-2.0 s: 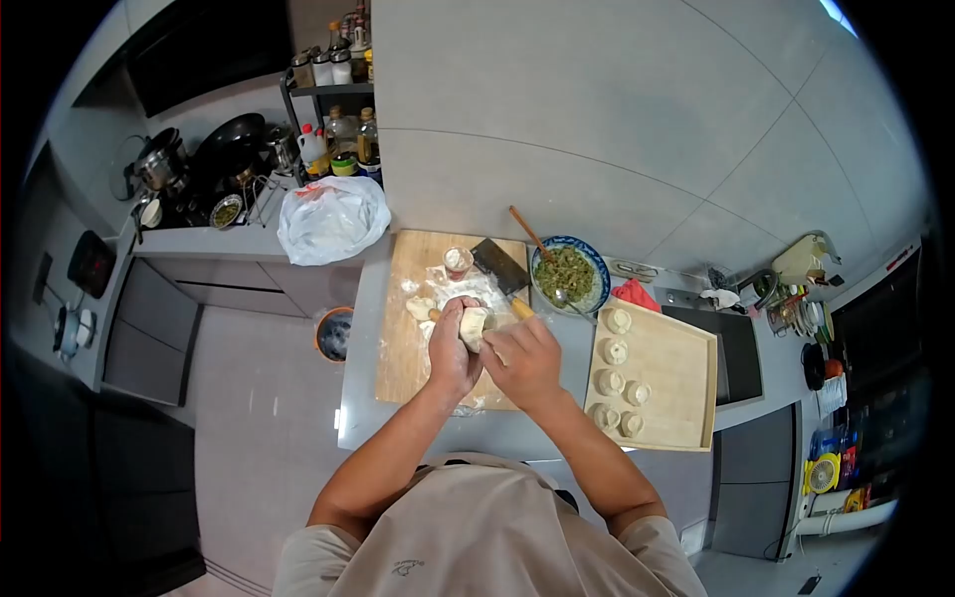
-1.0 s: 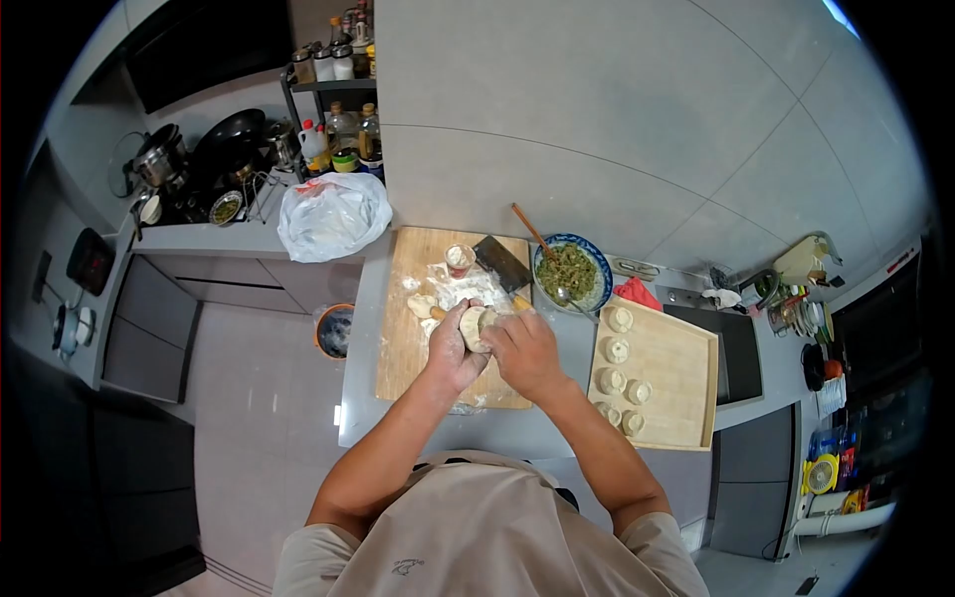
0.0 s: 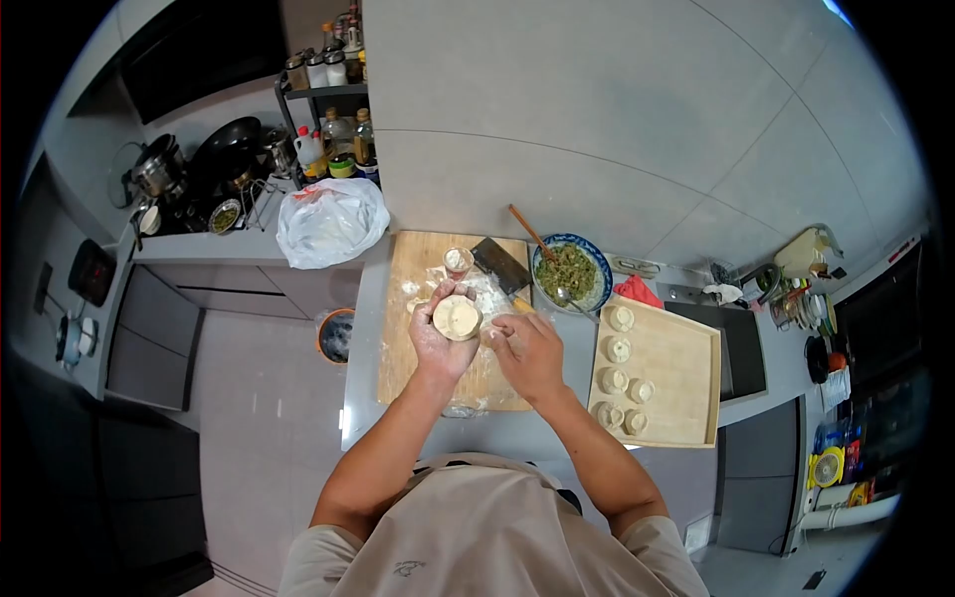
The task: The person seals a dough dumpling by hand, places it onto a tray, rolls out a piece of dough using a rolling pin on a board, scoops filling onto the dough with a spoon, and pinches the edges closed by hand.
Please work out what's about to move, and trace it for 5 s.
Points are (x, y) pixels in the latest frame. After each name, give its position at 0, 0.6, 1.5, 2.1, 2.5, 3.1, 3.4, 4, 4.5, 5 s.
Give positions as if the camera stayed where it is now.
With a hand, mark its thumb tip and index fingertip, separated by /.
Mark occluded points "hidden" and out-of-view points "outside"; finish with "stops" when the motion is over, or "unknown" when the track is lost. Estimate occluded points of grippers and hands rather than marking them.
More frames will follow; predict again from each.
filled pleated dumpling: (457, 318) (463, 322) (463, 329) (463, 335) (465, 337) (465, 338) (465, 336) (463, 337) (456, 325) (456, 317)
left hand: (434, 292)/(446, 285) (440, 296)/(454, 292) (445, 307)/(457, 303) (455, 311)/(463, 306) (457, 311)/(467, 306) (450, 296)/(468, 307) (448, 294)/(466, 307) (451, 299)/(464, 308) (444, 298)/(451, 298) (441, 290)/(455, 292)
right hand: (492, 335)/(498, 325) (488, 332)/(496, 323) (492, 340)/(491, 323) (488, 339)/(484, 325) (489, 340)/(485, 328) (485, 340)/(479, 324) (482, 341)/(476, 329) (486, 336)/(474, 323) (482, 333)/(487, 323) (494, 333)/(487, 320)

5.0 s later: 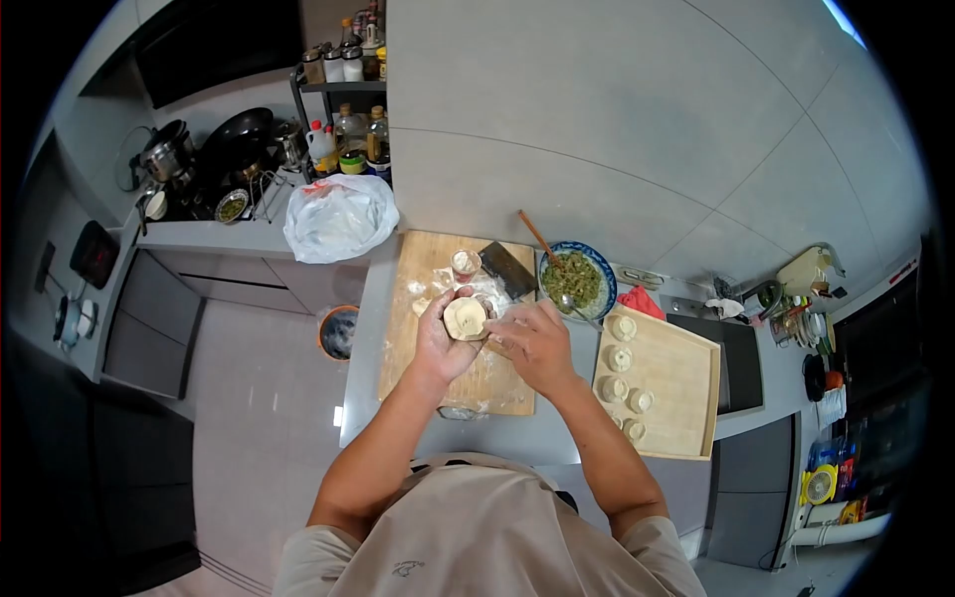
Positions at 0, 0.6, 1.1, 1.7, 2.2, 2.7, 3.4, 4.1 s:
filled pleated dumpling: (466, 318) (474, 321) (477, 322) (474, 322) (449, 347) (439, 303) (431, 276) (431, 278)
left hand: (451, 291)/(465, 293) (456, 295)/(472, 296) (458, 298)/(474, 298) (450, 296)/(466, 298) (438, 325)/(451, 325) (423, 286)/(434, 283) (418, 259)/(426, 257) (425, 263)/(433, 261)
right hand: (502, 335)/(497, 322) (493, 348)/(491, 333) (489, 344)/(491, 330) (491, 342)/(493, 332) (486, 348)/(483, 340) (477, 278)/(475, 274) (461, 252)/(460, 251) (445, 276)/(438, 272)

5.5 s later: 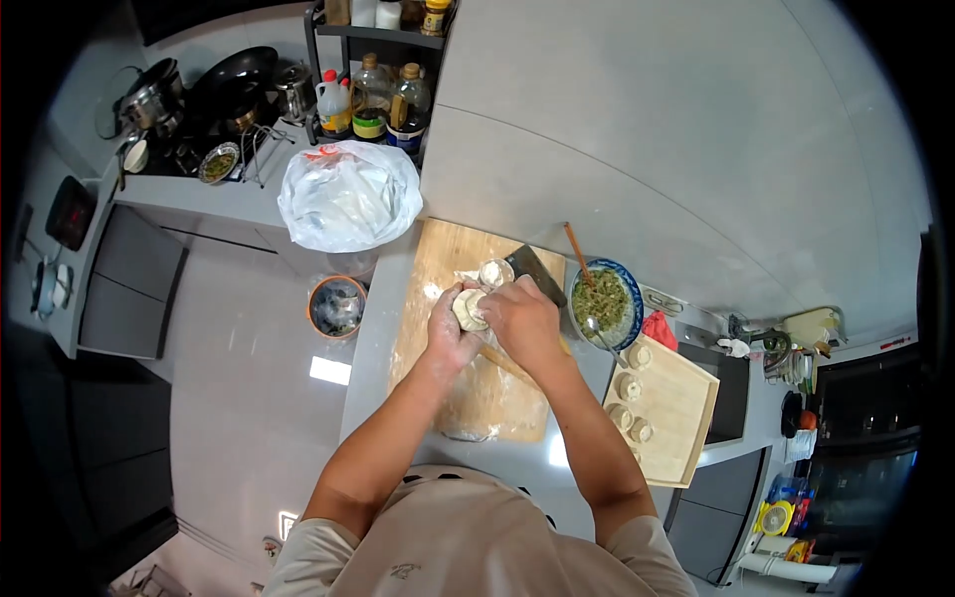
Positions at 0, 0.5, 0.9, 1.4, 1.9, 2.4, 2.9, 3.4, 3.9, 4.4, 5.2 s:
filled pleated dumpling: (470, 310) (473, 327) (474, 333) (474, 335) (475, 333) (475, 352) (488, 379) (505, 321) (489, 313) (493, 324) (532, 356)
left hand: (458, 284)/(470, 284) (460, 304)/(475, 305) (462, 308)/(477, 311) (467, 312)/(480, 315) (457, 312)/(475, 310) (450, 323)/(485, 328) (467, 338)/(507, 354) (461, 313)/(477, 321) (460, 315)/(474, 319) (460, 319)/(471, 319) (517, 351)/(525, 351)
right hand: (491, 313)/(486, 307) (491, 341)/(493, 332) (495, 344)/(499, 336) (495, 354)/(498, 345) (499, 367)/(495, 353) (499, 382)/(496, 351) (502, 406)/(496, 369) (503, 331)/(512, 304) (495, 320)/(509, 293) (502, 337)/(503, 309) (545, 370)/(549, 344)

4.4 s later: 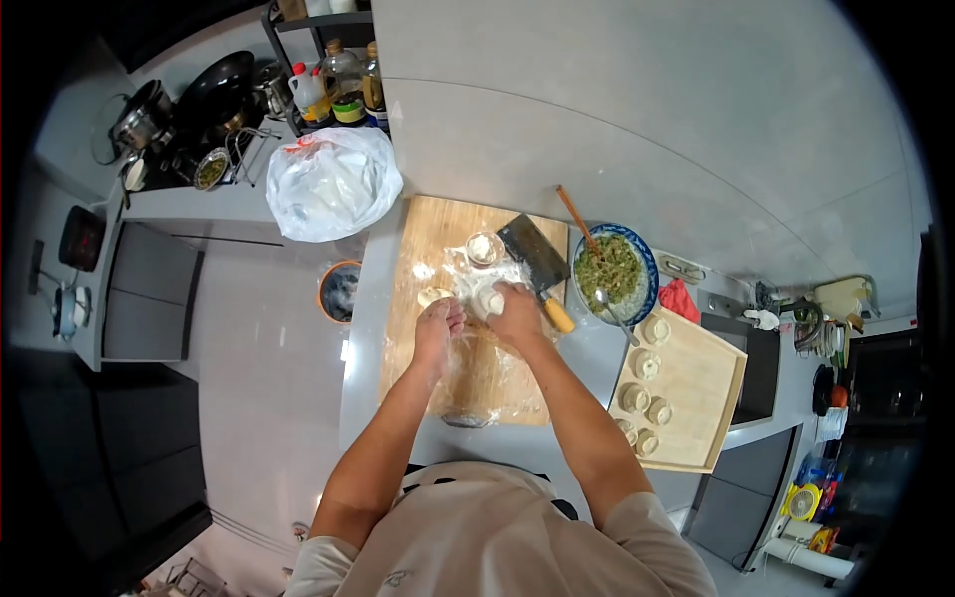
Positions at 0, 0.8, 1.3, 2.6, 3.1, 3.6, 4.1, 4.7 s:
filled pleated dumpling: (491, 301) (532, 335) (672, 417) (669, 378) stops
small lump of dough: (430, 297) (430, 297) (430, 297) (430, 297) (430, 297) (442, 302) (437, 348) (445, 353)
wooden rolling pin: (488, 331) (488, 331) (488, 331) (488, 331) (488, 331) (515, 334) stops
left hand: (444, 299)/(458, 299) (508, 331)/(519, 330) (650, 408)/(655, 403) (651, 381)/(649, 372) (472, 352)/(472, 339) (431, 303)/(429, 284) (420, 319)/(421, 312) (434, 321)/(437, 310)
right hand: (495, 316)/(496, 285) (541, 351)/(544, 322) (674, 435)/(689, 414) (672, 393)/(676, 376) (508, 370)/(504, 349) (512, 337)/(515, 319) (448, 356)/(446, 340) (450, 364)/(446, 346)

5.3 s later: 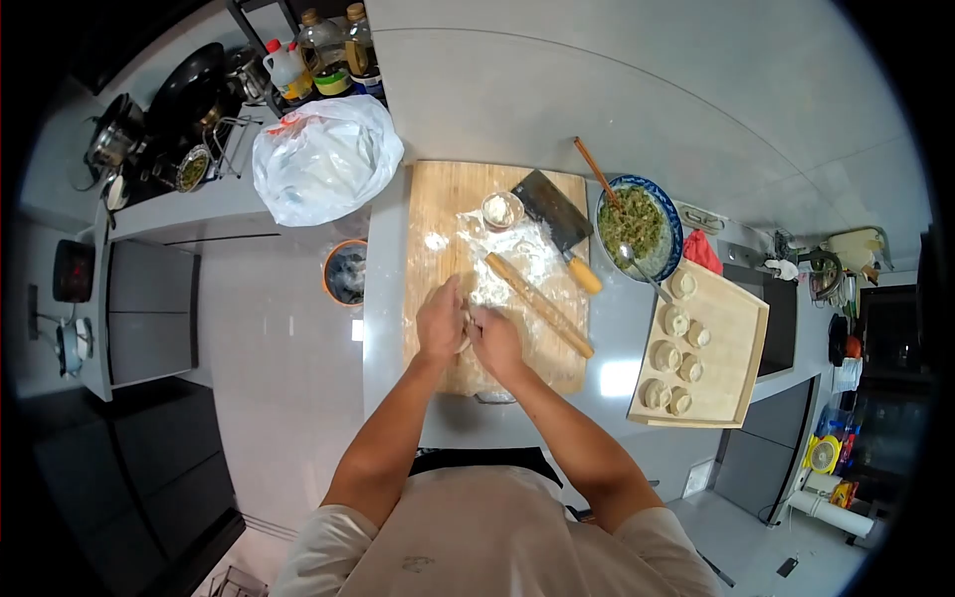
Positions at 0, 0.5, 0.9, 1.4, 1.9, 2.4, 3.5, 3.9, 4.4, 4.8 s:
left hand: (455, 286)/(454, 272) (456, 296)/(458, 275) (449, 301)/(450, 288) (443, 301)/(446, 287) (442, 302)/(444, 283) (454, 297)/(455, 286) (471, 286)/(474, 276) (466, 295)/(470, 288) (452, 288)/(456, 282) (434, 273)/(444, 270)
right hand: (470, 322)/(467, 309) (474, 323)/(473, 313) (466, 343)/(467, 324) (466, 345)/(461, 336) (462, 343)/(459, 327) (470, 346)/(467, 325) (485, 325)/(480, 314) (479, 347)/(476, 331) (476, 340)/(471, 328) (469, 327)/(467, 319)

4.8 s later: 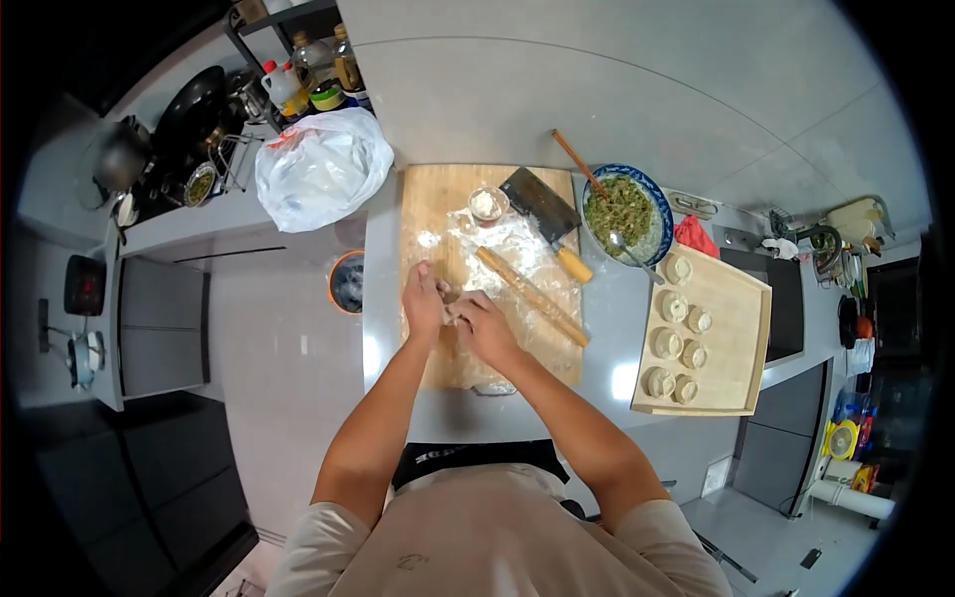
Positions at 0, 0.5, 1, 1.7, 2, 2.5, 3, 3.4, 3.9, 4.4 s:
small lump of dough: (449, 313) (446, 309) (442, 309) (448, 301) (437, 315) (420, 340) (417, 325) (422, 323) (422, 317) (443, 295)
left hand: (426, 266)/(436, 265) (421, 265)/(433, 266) (421, 260)/(433, 259) (433, 265)/(436, 261) (407, 279)/(417, 271) (387, 296)/(398, 291) (386, 285)/(398, 284) (385, 275)/(405, 278) (395, 276)/(411, 281) (400, 277)/(401, 272)
right hand: (459, 316)/(458, 307) (453, 313)/(446, 302) (457, 310)/(455, 305) (455, 310)/(453, 302) (442, 316)/(448, 316) (425, 345)/(414, 329) (419, 330)/(417, 318) (426, 325)/(418, 308) (426, 322)/(424, 309) (450, 308)/(454, 297)

